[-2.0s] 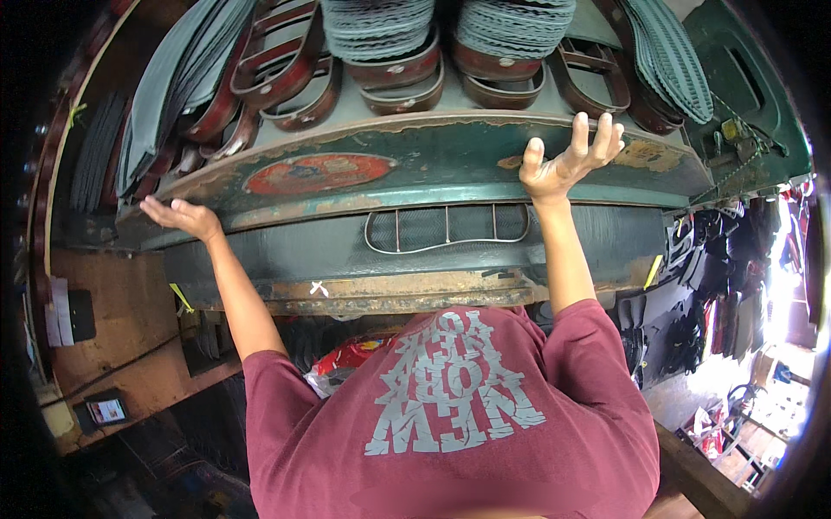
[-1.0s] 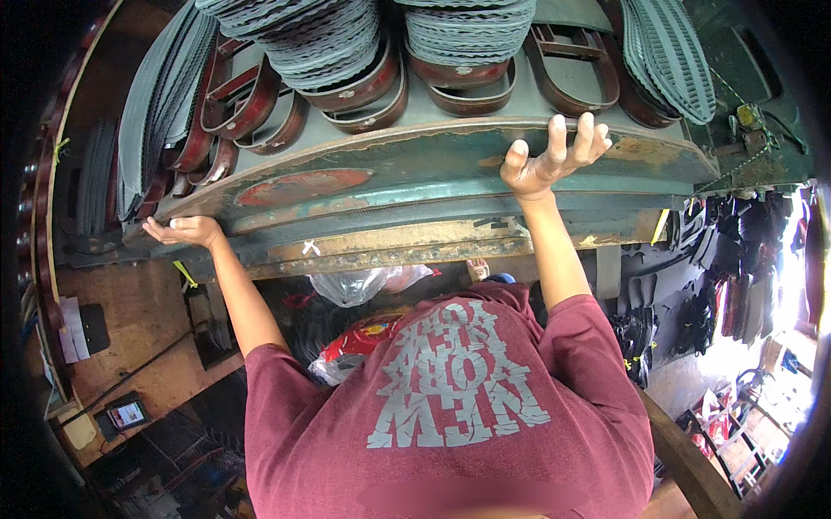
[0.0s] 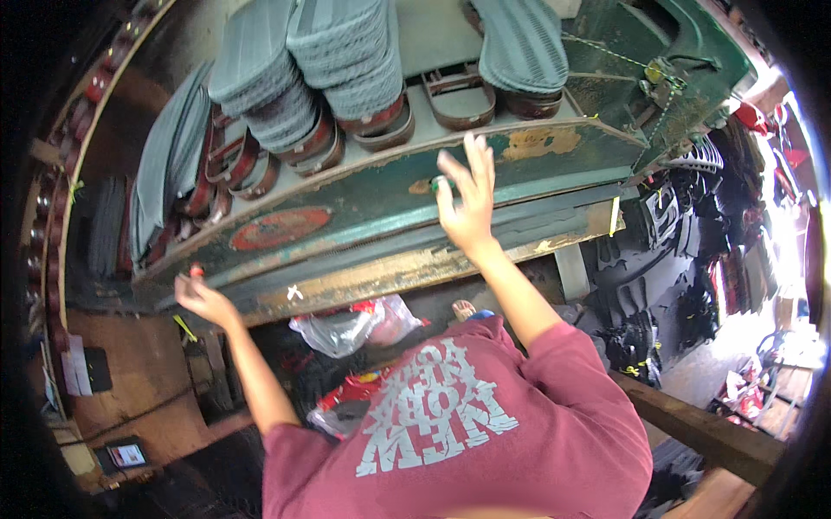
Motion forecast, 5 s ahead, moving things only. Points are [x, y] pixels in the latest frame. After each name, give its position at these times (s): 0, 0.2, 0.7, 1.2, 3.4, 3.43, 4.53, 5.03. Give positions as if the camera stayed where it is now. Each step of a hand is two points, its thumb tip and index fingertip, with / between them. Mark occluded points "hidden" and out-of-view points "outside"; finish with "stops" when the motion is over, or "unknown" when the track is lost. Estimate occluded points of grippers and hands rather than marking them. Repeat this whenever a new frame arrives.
sole-shaped metal cutting die: hidden hidden hidden hidden [446, 261] [441, 261] [409, 261] [415, 248]
cut treaded rubber sole: hidden hidden hidden hidden [456, 250] [453, 251] [423, 242] [432, 225]
left hand: [198, 279]/[188, 277] [326, 306]/[317, 295] [369, 298]/[359, 282] [371, 289]/[357, 271] [357, 306]/[342, 310] [352, 317]/[337, 322] [357, 403]/[354, 415] [252, 330]/[249, 321]
right hand: [444, 186]/[442, 169] [425, 269]/[424, 256] [418, 286]/[426, 262] [421, 277]/[428, 251] [493, 252]/[487, 253] [481, 252]/[488, 260] [474, 269]/[462, 268] [462, 264]/[459, 258]

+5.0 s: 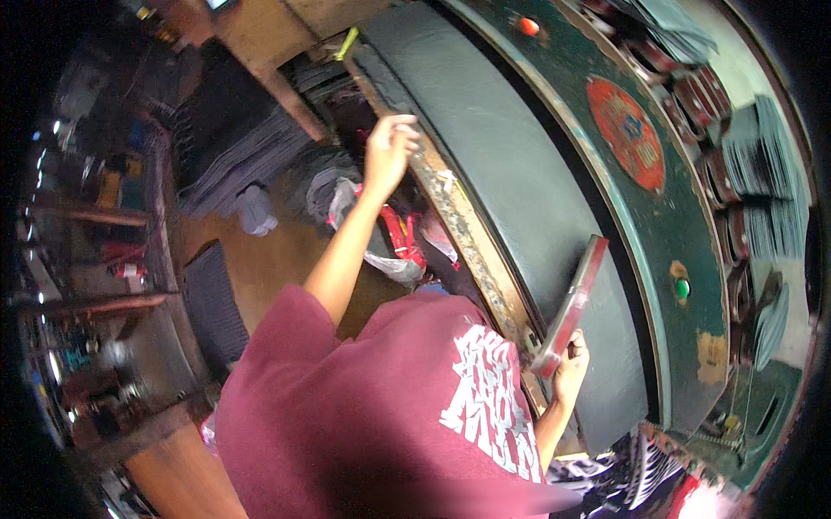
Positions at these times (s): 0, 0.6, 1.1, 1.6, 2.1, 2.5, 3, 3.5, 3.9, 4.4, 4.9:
sole-shaped metal cutting die: [571, 306] [623, 333] [623, 339] [626, 407] [614, 366] [615, 366] [634, 355] stops
cut treaded rubber sole: [579, 298] [608, 314] [604, 312] [686, 269] [785, 302] stops
stack of gray rubber sheets: [364, 221] [364, 221] [364, 221] [364, 221] [364, 221] [364, 221] [364, 221] [390, 229] [389, 226] [390, 229] [387, 218]
left hand: [403, 128]/[412, 120] [591, 392]/[632, 337] [596, 321]/[592, 300] [727, 187]/[713, 175] [789, 296]/[782, 297] [675, 229]/[673, 233] [391, 219]/[397, 214] [379, 206]/[364, 203] [383, 219]/[371, 210] [394, 237]/[387, 230] [376, 211]/[367, 209]
right hand: [554, 342]/[559, 337] [609, 355]/[604, 334] [597, 333]/[594, 348] [609, 412]/[598, 412] [576, 359]/[579, 352] [577, 360]/[582, 356] [586, 238]/[596, 225] [531, 179]/[543, 175] [527, 177]/[538, 179] [521, 176]/[526, 176] [475, 168]/[477, 162]

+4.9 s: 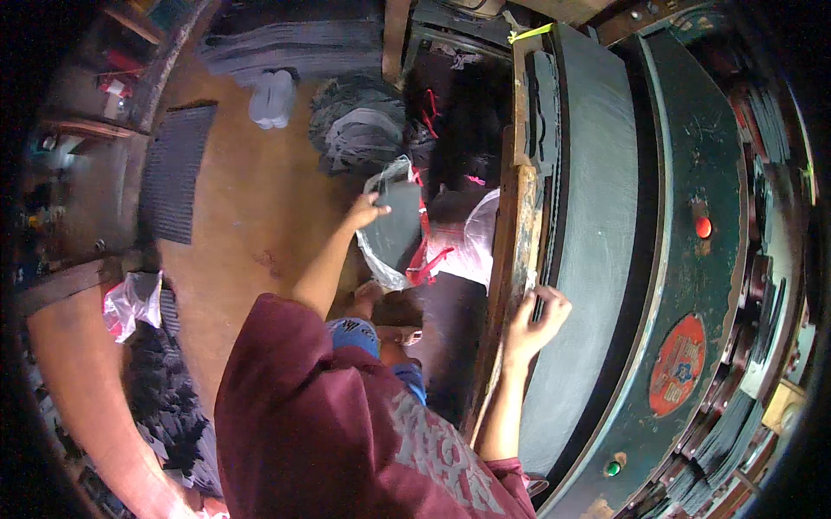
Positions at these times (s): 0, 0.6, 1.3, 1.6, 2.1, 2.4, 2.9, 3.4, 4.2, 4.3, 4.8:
stack of gray rubber sheets: [395, 223] [396, 218] [390, 232] [383, 248] [393, 252] [403, 249] [474, 299] [528, 374] hidden [804, 336] [772, 271]
left hand: [389, 208]/[380, 196] [395, 206]/[378, 187] [390, 233]/[384, 212] [374, 252]/[380, 238] [384, 252]/[396, 236] [345, 224]/[350, 227] [383, 226]/[413, 230] [516, 372]/[531, 340] unknown
right hand: [530, 294]/[536, 291] [532, 284]/[539, 284] [536, 278]/[539, 279] [414, 274]/[423, 248] [399, 266]/[408, 255] [423, 271]/[435, 273] [552, 350]/[548, 337] [591, 414]/[587, 401] [532, 389]/[530, 384] stops

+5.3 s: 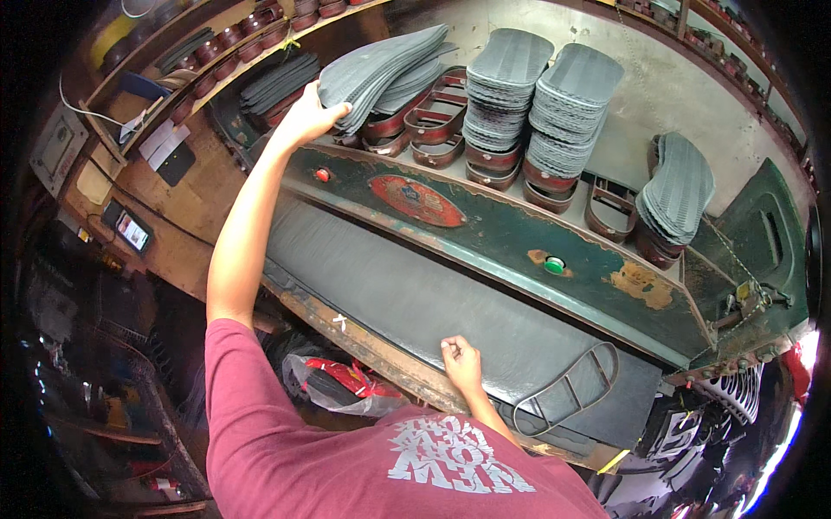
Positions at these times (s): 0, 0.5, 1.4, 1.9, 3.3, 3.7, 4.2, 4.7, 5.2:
stack of gray rubber sheets: [377, 75] [367, 79] [349, 108] stops
trapezoid treaded rubber sheets: hidden hidden [329, 135] [393, 326] [404, 288] [424, 320] [445, 317] [448, 324] [456, 325]
left hand: [350, 107]/[316, 81] [305, 103]/[283, 96] [262, 241]/[278, 235] [322, 336]/[328, 332] [314, 243]/[321, 226] [351, 305]/[352, 282] [387, 302]/[383, 287] [394, 313]/[393, 291] [392, 303]/[394, 283]
right hand: [444, 344]/[445, 344] [442, 343]/[441, 344] [449, 338]/[448, 339] [490, 363]/[492, 358] [491, 341]/[497, 344] [469, 344]/[493, 333] [507, 363]/[527, 344] [491, 359]/[508, 349] [509, 354]/[535, 335]

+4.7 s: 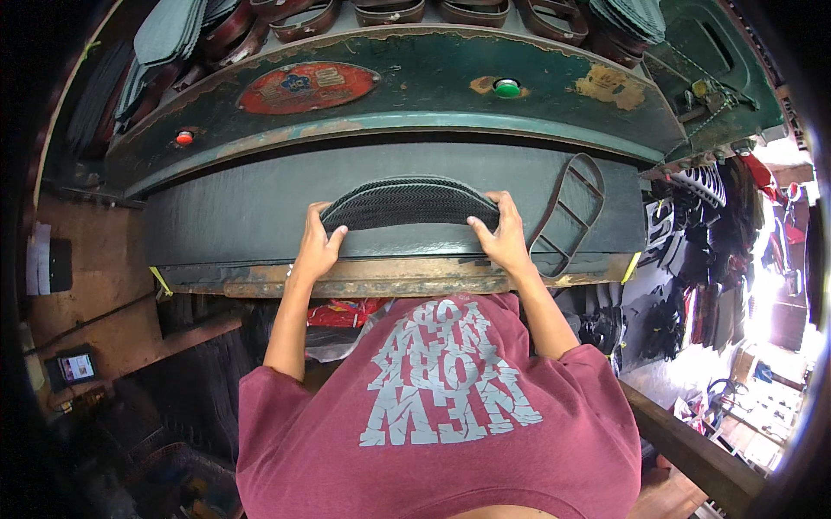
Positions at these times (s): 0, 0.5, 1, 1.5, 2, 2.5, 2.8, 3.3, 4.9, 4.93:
sole-shaped metal cutting die: [569, 215] [569, 215] [569, 215] [569, 215] [569, 215] [576, 220] [508, 207] [418, 200] [420, 210] [419, 210]
left hand: [343, 227]/[328, 205] [334, 219]/[323, 196] [342, 248]/[336, 227] [341, 244]/[335, 224] [340, 247]/[333, 223] [327, 227]/[323, 207] [332, 212]/[340, 201] [335, 209]/[335, 206] [346, 246]/[336, 209] [346, 246]/[335, 210]
right hand: [474, 217]/[486, 199] [489, 203]/[506, 172] [496, 239]/[503, 209] [499, 239]/[505, 212] [506, 230]/[521, 207] [561, 243]/[560, 245] [544, 266]/[552, 257] [462, 234]/[455, 227] [494, 240]/[507, 208] [493, 240]/[505, 209]

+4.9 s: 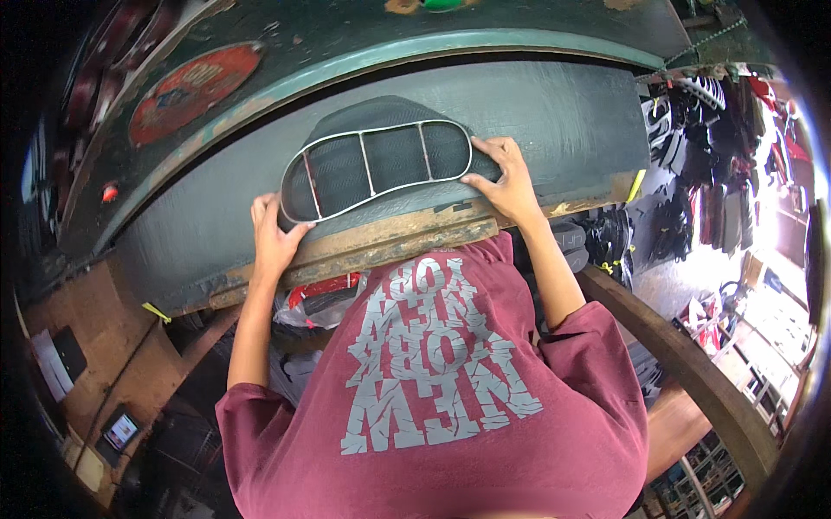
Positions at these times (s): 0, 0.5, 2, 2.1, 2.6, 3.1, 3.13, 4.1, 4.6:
left hand: [309, 225]/[285, 191] [298, 234]/[280, 211] [318, 220]/[294, 188] unknown
right hand: [470, 180]/[477, 141] [461, 193]/[464, 155] unknown

